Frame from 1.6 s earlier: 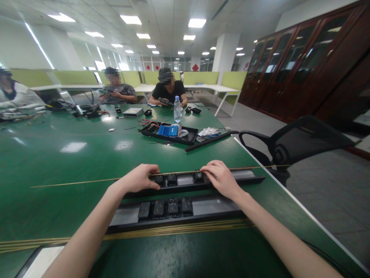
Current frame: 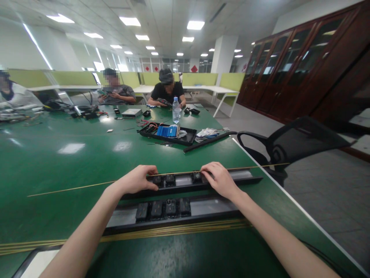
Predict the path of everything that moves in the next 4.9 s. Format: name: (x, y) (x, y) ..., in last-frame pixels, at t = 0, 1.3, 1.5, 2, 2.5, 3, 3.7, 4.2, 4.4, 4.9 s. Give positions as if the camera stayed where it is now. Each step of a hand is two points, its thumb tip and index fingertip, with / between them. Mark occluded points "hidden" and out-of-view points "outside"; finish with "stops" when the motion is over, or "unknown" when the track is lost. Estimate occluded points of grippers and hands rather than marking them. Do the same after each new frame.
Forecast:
right hand: (204, 171)/(202, 173) (204, 172)/(202, 173) (204, 172)/(204, 175) (207, 172)/(205, 174) (209, 171)/(207, 172) (213, 171)/(211, 173) (219, 170)/(217, 172) (223, 169)/(224, 173) (224, 169)/(225, 173) (229, 169)/(230, 172)

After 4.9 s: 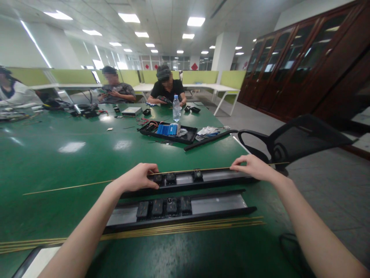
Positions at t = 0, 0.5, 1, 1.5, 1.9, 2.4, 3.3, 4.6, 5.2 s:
right hand: (230, 167)/(231, 170) (235, 167)/(238, 170) (239, 166)/(242, 170) (250, 161)/(248, 161) (231, 160)/(225, 157) (203, 171)/(199, 171) (203, 170)/(198, 171) (204, 170)/(200, 170) (206, 169)/(204, 170)

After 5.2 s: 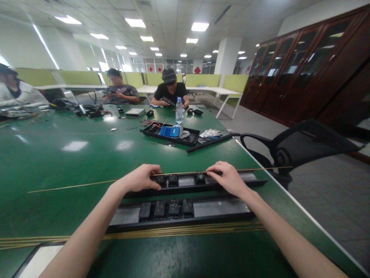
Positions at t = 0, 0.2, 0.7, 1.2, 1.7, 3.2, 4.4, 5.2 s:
right hand: (209, 172)/(207, 173) (211, 172)/(209, 173) (216, 171)/(211, 173) (220, 171)/(215, 173) (225, 171)/(220, 173) (242, 171)/(241, 173) (207, 174)/(201, 173) (208, 173)/(200, 173)

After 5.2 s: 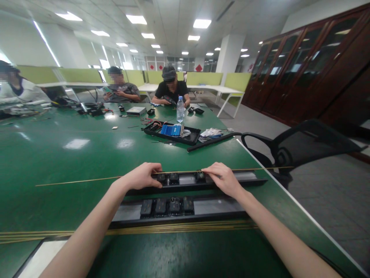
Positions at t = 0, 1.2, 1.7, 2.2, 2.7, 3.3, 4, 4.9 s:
right hand: (208, 172)/(201, 172) (209, 172)/(202, 172) (209, 172)/(202, 172) (211, 173)/(204, 172) (214, 172)/(207, 172) (219, 171)/(214, 171) (221, 171)/(217, 171) (226, 171)/(225, 171)

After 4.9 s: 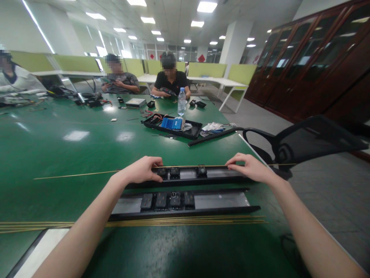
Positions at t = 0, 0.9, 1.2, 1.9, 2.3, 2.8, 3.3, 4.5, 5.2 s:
right hand: (228, 166)/(227, 166) (237, 166)/(236, 167) (241, 166)/(240, 167) (247, 166)/(246, 167) (249, 165)/(248, 167) (257, 166)/(256, 167) (260, 166)/(258, 167) (209, 168)/(201, 168) (209, 168)/(202, 168)

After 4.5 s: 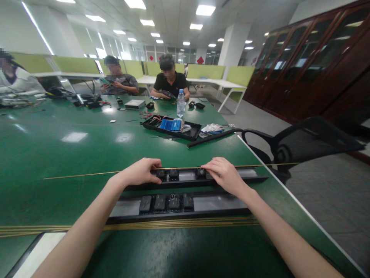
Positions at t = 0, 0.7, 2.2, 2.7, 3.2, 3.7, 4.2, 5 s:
right hand: (209, 169)/(200, 169) (208, 169)/(201, 169) (208, 169)/(202, 168) (208, 169)/(202, 169) (209, 169)/(202, 168) (209, 168)/(204, 168) (213, 168)/(206, 168) (215, 168)/(209, 168)

